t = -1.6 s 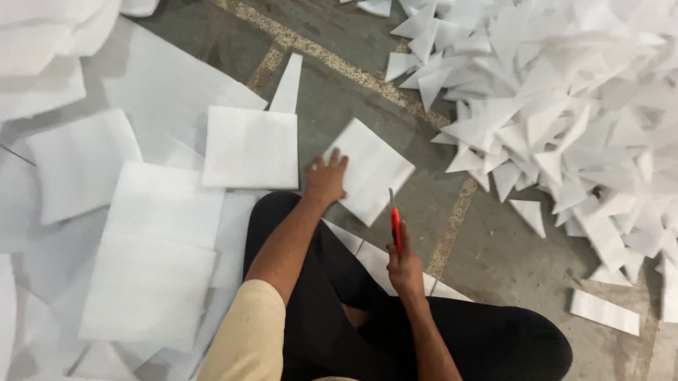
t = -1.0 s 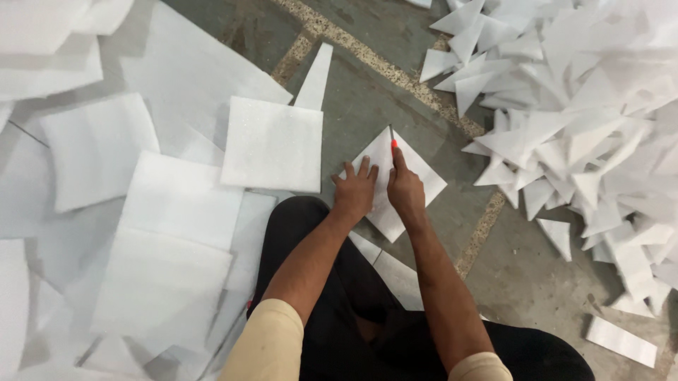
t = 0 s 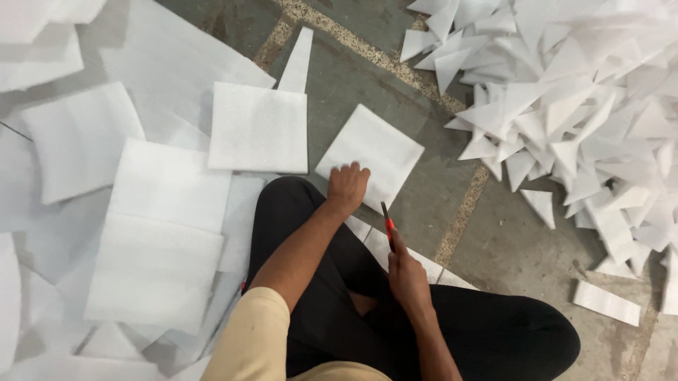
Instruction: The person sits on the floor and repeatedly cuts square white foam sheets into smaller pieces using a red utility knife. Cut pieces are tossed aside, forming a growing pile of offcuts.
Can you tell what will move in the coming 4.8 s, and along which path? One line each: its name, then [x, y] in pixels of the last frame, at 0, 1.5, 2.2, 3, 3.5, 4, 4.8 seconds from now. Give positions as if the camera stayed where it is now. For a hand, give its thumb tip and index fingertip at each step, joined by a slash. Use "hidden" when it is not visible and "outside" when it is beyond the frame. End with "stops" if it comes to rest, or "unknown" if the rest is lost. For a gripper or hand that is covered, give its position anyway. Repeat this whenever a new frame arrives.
red utility knife: [390, 230] [385, 198] [383, 172] [387, 177] [383, 145] [393, 235] [401, 186]
square white foam sheet: [370, 159] [381, 160] [379, 164] [380, 165] [380, 164] [379, 167] [385, 171]
left hand: [365, 186]/[360, 167] [368, 186]/[359, 155] [365, 189]/[363, 149] [369, 184]/[371, 149] [366, 180]/[369, 146] [365, 187]/[371, 154] [386, 184]/[382, 165]
right hand: [392, 256]/[396, 229] [385, 224]/[393, 200] [383, 190]/[386, 168] [385, 200]/[393, 176] [381, 165]/[387, 144] [389, 259]/[401, 243] [391, 197]/[384, 194]

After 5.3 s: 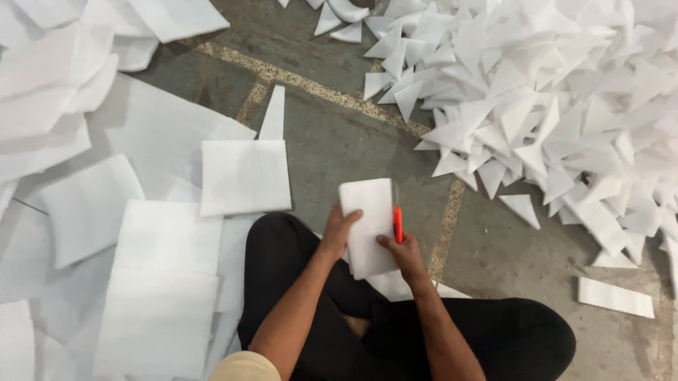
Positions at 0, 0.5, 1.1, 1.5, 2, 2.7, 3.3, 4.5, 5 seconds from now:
red utility knife: [398, 223] [388, 266] [441, 259] [434, 259] [477, 252] [435, 237] [401, 230] [370, 196] [386, 240]
square white foam sheet: [369, 226] [366, 275] [350, 257] [383, 308] hidden hidden hidden hidden hidden
square white foam sheet: [246, 177] [246, 177] [246, 177] [246, 177] [246, 177] [278, 140] [363, 195] [362, 183] [365, 183]
left hand: [360, 213]/[360, 198] [372, 260]/[376, 248] [356, 257]/[343, 227] [404, 315]/[387, 290] [421, 192]/[426, 150] [257, 167]/[239, 150] [352, 225]/[348, 183] [357, 217]/[349, 172] [356, 203]/[354, 195]
right hand: [380, 238]/[378, 235] [373, 275]/[385, 254] [421, 278]/[435, 264] [438, 270]/[437, 263] [469, 252]/[458, 250] [421, 250]/[427, 240] [398, 250]/[408, 226] [376, 215]/[374, 195] [394, 265]/[393, 238]

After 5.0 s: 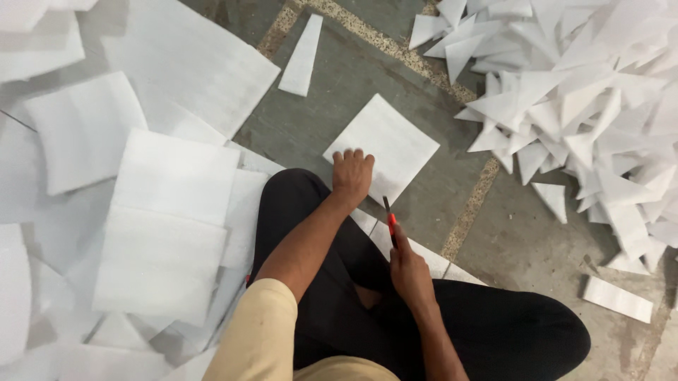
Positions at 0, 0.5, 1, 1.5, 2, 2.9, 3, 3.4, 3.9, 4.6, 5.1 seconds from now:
red utility knife: [392, 223] [387, 121] [390, 185] [396, 201] [389, 138] [395, 189] [393, 167] [391, 144] [405, 233] [420, 196] [416, 208]
square white foam sheet: [381, 150] [384, 152] [382, 147] [389, 157] [386, 156] [388, 164] [387, 163] [388, 163] [386, 163] [395, 193] [390, 213]
left hand: [366, 170]/[365, 161] [371, 185]/[370, 138] [370, 182]/[368, 135] [376, 189]/[370, 151] [373, 186]/[370, 140] [376, 185]/[376, 148] [376, 184]/[376, 144] [371, 180]/[375, 143] [374, 181]/[376, 147] [395, 190]/[381, 162] [384, 186]/[387, 170]
right hand: [394, 252]/[399, 223] [387, 144]/[391, 119] [391, 209]/[393, 185] [397, 227]/[402, 202] [389, 155]/[392, 133] [392, 212]/[401, 187] [391, 189]/[398, 164] [389, 164]/[394, 141] [403, 258]/[411, 242] [409, 202]/[400, 204] [390, 221]/[392, 213]

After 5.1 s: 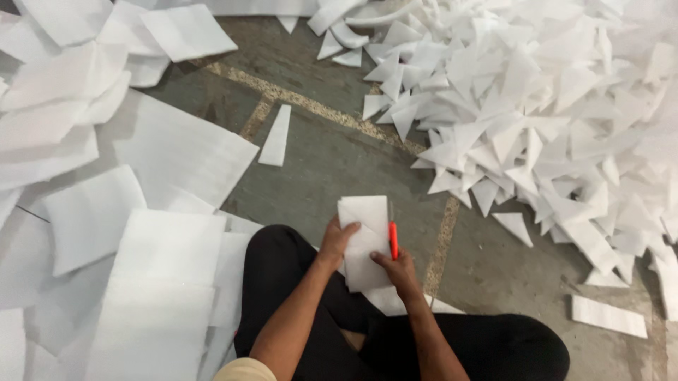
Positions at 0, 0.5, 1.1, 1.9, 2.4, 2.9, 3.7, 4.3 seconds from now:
red utility knife: [393, 239] [381, 258] [424, 249] [444, 254] [435, 242] [407, 244] [408, 236] [390, 224]
square white foam sheet: [366, 241] [365, 274] [348, 245] [435, 205] hidden hidden hidden hidden
square white foam sheet: [169, 249] [169, 249] [169, 249] [169, 249] [169, 249] [195, 238] [344, 194] [364, 160]
left hand: [360, 226]/[360, 213] [363, 276]/[365, 254] [352, 243]/[333, 223] [450, 215]/[449, 168] [222, 239]/[177, 222] [152, 232]/[135, 223] [333, 216]/[307, 185] [352, 175]/[349, 168]
right hand: [373, 255]/[375, 249] [369, 278]/[386, 247] [403, 260]/[417, 257] [447, 254]/[430, 258] [422, 247]/[418, 250] [394, 252]/[393, 259] [402, 253]/[408, 236] [401, 233]/[400, 222]

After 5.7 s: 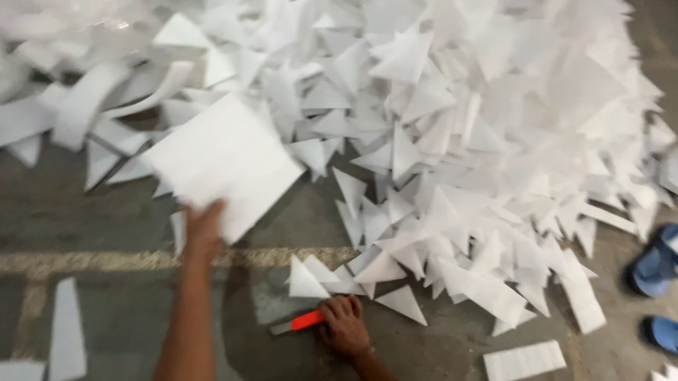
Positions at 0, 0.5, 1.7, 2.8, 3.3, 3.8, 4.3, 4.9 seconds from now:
red utility knife: [307, 320] [315, 319] [289, 363] [294, 355] [290, 376] [368, 325] outside [207, 344]
square white foam sheet: [224, 166] [184, 182] [259, 306] [334, 171] [317, 254] outside outside outside
left hand: [224, 205]/[218, 189] [176, 198]/[174, 193] [247, 329]/[249, 319] [313, 203]/[306, 193] [309, 264]/[306, 247] outside/[178, 373] outside/[209, 364] outside/[207, 352]
right hand: [322, 326]/[322, 306] [327, 325]/[328, 304] [306, 363]/[298, 344] [309, 358]/[302, 338] [302, 380]/[298, 361] [361, 345]/[370, 322] outside [225, 371]/[209, 340]

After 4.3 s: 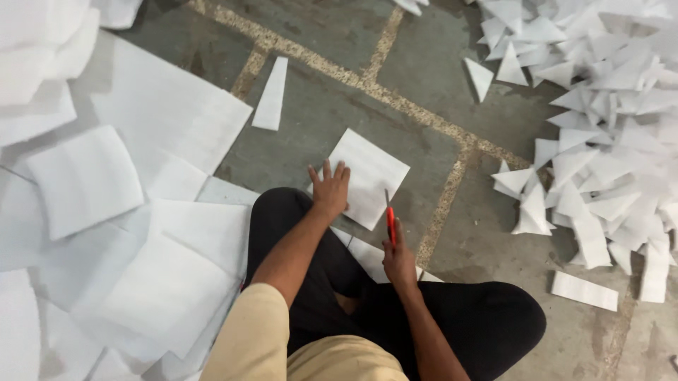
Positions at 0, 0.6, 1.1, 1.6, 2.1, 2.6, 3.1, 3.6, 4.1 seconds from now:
red utility knife: [391, 224] [359, 150] [359, 153] [383, 254] [366, 168] [358, 143] [382, 244] [364, 159] [378, 222]
left hand: [347, 209]/[348, 168] [349, 208]/[346, 161] [348, 203]/[348, 164] [353, 205]/[349, 167] [348, 188]/[346, 160] [347, 182]/[347, 157] [354, 197]/[344, 164] [359, 202]/[347, 163] [360, 202]/[347, 162]
right hand: [387, 241]/[401, 218] [363, 174]/[362, 148] [365, 176]/[363, 153] [390, 280]/[387, 251] [370, 191]/[370, 166] [364, 164]/[362, 143] [388, 265]/[387, 239] [367, 179]/[368, 156] [382, 243]/[381, 218]

